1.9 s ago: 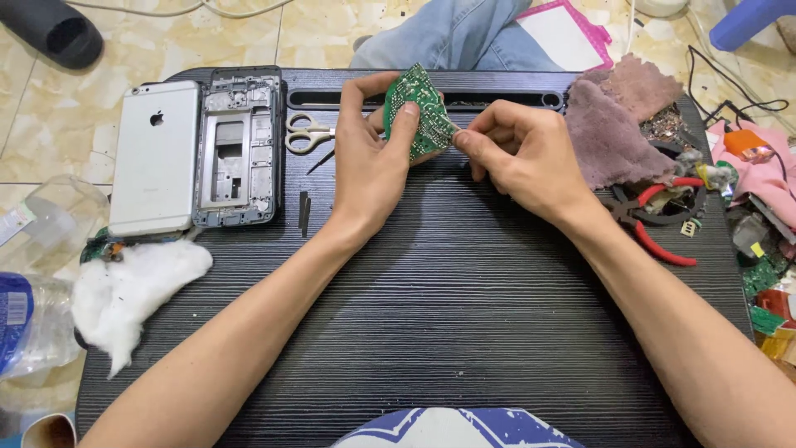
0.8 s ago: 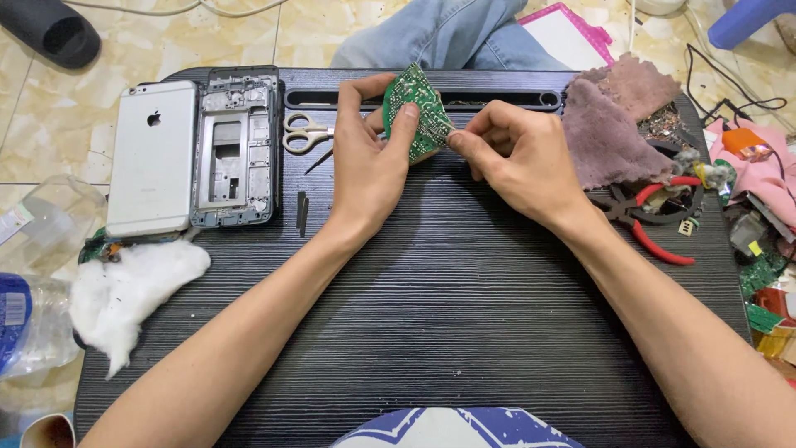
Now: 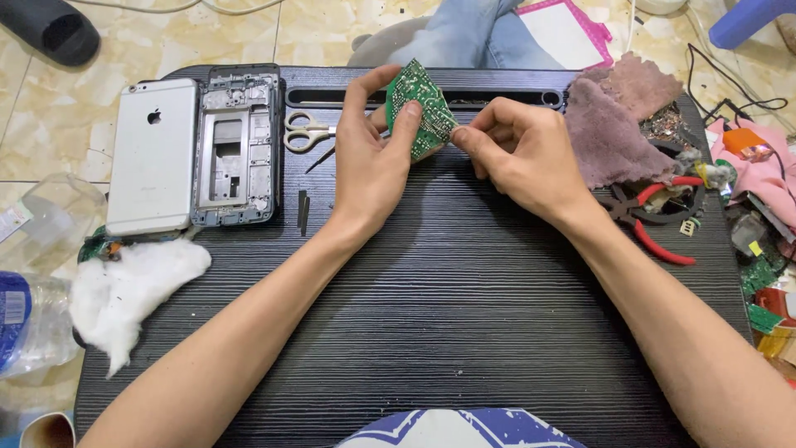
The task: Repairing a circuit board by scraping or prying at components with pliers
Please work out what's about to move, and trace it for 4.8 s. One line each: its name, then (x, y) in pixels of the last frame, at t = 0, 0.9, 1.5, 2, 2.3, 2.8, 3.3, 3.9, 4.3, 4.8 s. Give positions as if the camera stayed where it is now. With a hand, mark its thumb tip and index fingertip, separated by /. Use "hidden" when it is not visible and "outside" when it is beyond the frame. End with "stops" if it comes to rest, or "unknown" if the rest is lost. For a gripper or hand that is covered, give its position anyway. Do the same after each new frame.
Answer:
green circuit board: (419, 109) (421, 108) (423, 108) (423, 110) (424, 109) (424, 107) (424, 105) (424, 104) (433, 106) (432, 122)
silver metal tweezers: (456, 124) (463, 111) (458, 121) (457, 121) (459, 119) (461, 118) (468, 106) (462, 112) (471, 111) (473, 112)
left hand: (417, 106)/(400, 71) (407, 101)/(411, 68) (414, 103)/(416, 68) (416, 106)/(416, 70) (417, 105)/(416, 69) (436, 117)/(416, 70) (433, 115)/(416, 65) (431, 113)/(421, 63) (437, 114)/(421, 58) (432, 127)/(426, 75)
right hand: (452, 132)/(469, 149) (459, 119)/(473, 138) (451, 127)/(477, 151) (449, 126)/(474, 150) (450, 124)/(477, 150) (455, 123)/(478, 147) (462, 113)/(480, 138) (456, 120)/(476, 142) (466, 119)/(474, 133) (468, 121)/(473, 131)

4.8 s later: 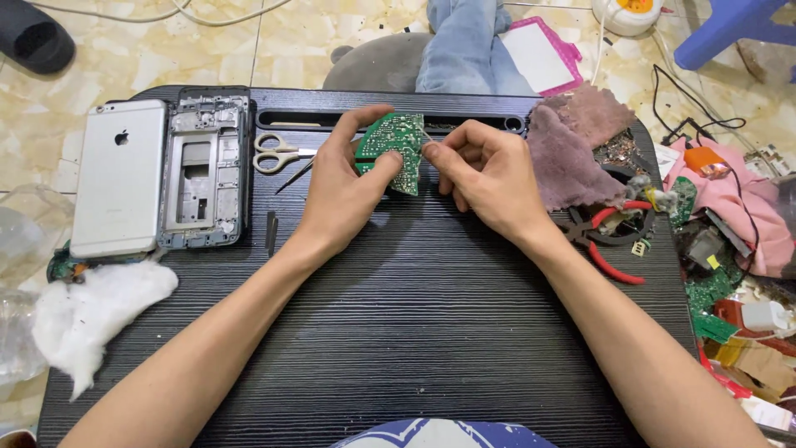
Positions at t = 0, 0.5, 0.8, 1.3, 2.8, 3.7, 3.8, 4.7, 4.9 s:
green circuit board: (393, 149) (390, 165) (389, 167) (381, 157) (376, 155) (370, 149) stops
silver metal tweezers: (432, 141) (433, 139) (428, 141) (427, 144) (422, 149) (422, 147) (421, 146) (419, 152) (418, 154)
left hand: (392, 155)/(387, 104) (402, 149)/(396, 113) (409, 155)/(397, 124) (393, 161)/(376, 130) (397, 157)/(365, 113) (404, 156)/(370, 113) (404, 155)/(371, 115) (404, 158)/(360, 124) (403, 159)/(363, 125)
right hand: (427, 150)/(433, 158) (431, 148)/(434, 159) (431, 153)/(432, 161) (427, 155)/(429, 162) (424, 161)/(422, 166) (424, 158)/(422, 163) (423, 159)/(422, 164) (417, 160)/(429, 175) (416, 161)/(429, 177)

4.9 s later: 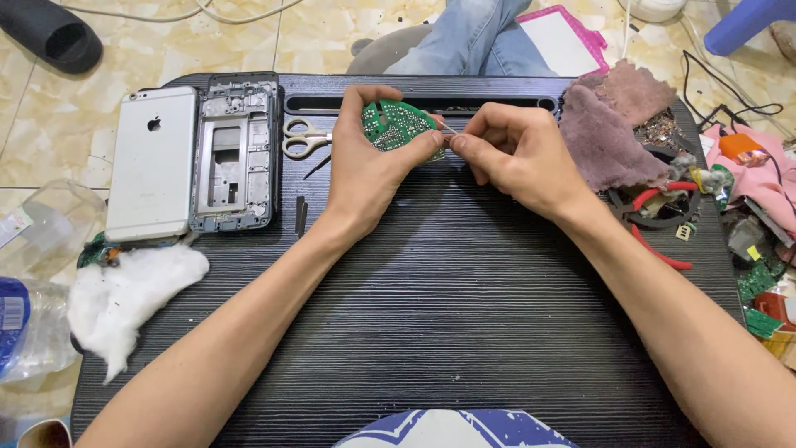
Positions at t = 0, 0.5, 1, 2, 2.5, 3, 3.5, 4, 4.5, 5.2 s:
green circuit board: (403, 128) (401, 126) (405, 137) (399, 143) (402, 149) (400, 141) (401, 140) (405, 129) (407, 132) (410, 134)
silver metal tweezers: (454, 132) (453, 128) (455, 137) (461, 144) (463, 150) (460, 144) (457, 118) (473, 148) stops
left hand: (440, 135)/(400, 101) (437, 132)/(391, 93) (402, 100)/(398, 85) (399, 111)/(396, 100) (412, 115)/(412, 102) (405, 113)/(404, 101) (396, 108)/(392, 98) (413, 121)/(398, 88) (409, 118)/(394, 103) (409, 120)/(398, 97)
right hand: (452, 139)/(465, 155) (458, 137)/(458, 141) (461, 144)/(456, 148) (453, 145)/(456, 145) (456, 149)/(463, 150) (456, 143)/(462, 146) (468, 120)/(471, 120) (505, 146)/(507, 133) (554, 190)/(552, 180) (548, 203)/(547, 192)

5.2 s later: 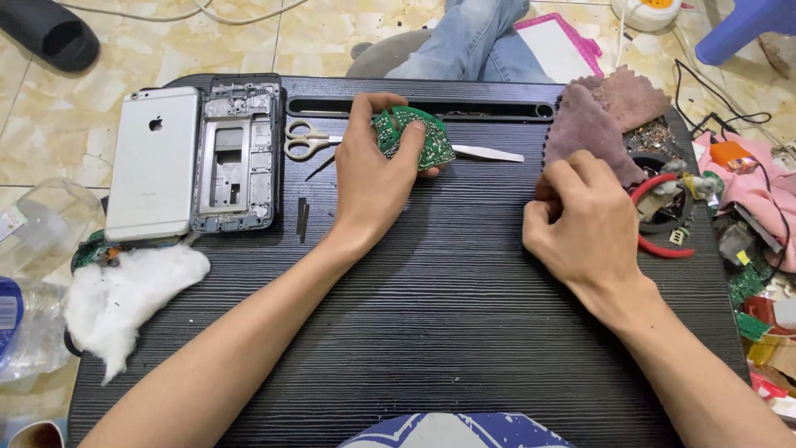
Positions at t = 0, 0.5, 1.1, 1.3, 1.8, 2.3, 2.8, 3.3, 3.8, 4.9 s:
red-handled pliers: (628, 214) (619, 218) (524, 216) (525, 218) (491, 208) (502, 170) (506, 137) (495, 143) (497, 148) (499, 151)
left hand: (412, 123)/(401, 100) (420, 129)/(412, 104) (401, 117)/(390, 92) (414, 120)/(404, 99) (426, 132)/(416, 100) (424, 138)/(399, 108) (426, 137)/(410, 93) (427, 144)/(417, 102) (456, 154)/(420, 106) (457, 163)/(427, 119)
right hand: (546, 206)/(546, 195) (532, 180)/(542, 178) (506, 226)/(495, 185) (503, 227)/(507, 206) (478, 223)/(487, 193) (502, 178)/(499, 155) (486, 142)/(501, 126) (470, 144)/(492, 130) (468, 149)/(486, 131) (472, 154)/(492, 133)

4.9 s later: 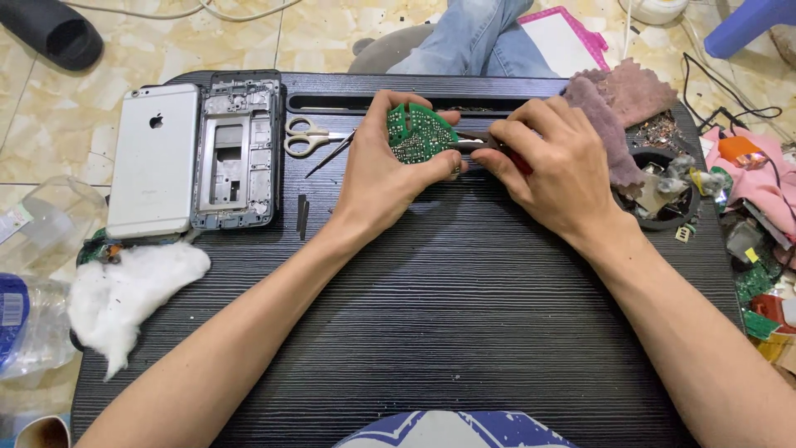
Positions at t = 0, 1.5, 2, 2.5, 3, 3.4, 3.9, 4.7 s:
red-handled pliers: (501, 147) (499, 145) (495, 149) (495, 146) (495, 146) (494, 145) (505, 127) (504, 142)
left hand: (459, 160)/(428, 115) (460, 163)/(423, 122) (455, 157)/(419, 128) (457, 160)/(420, 131) (457, 157)/(422, 135) (459, 157)/(430, 134) (462, 151)/(420, 129) (453, 148)/(421, 103)
right hand: (474, 151)/(494, 129) (473, 151)/(491, 129) (470, 155)/(493, 141) (470, 153)/(495, 136) (470, 152)/(498, 135) (469, 152)/(495, 137) (482, 131)/(508, 121) (474, 141)/(500, 133)

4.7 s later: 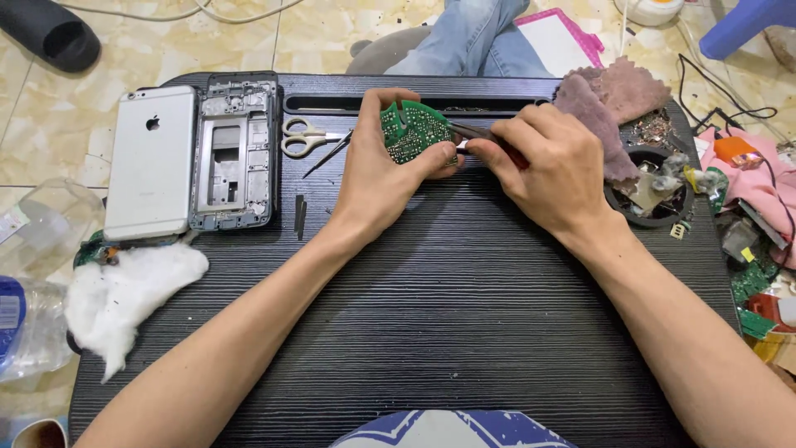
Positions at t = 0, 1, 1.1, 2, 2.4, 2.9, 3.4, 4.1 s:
left hand: (449, 148)/(417, 104) (420, 116)/(399, 119) (419, 116)/(399, 117) (443, 136)/(420, 120) (442, 139)/(425, 123) (441, 135)/(417, 115) (446, 140)/(422, 120) (444, 140)/(421, 122)

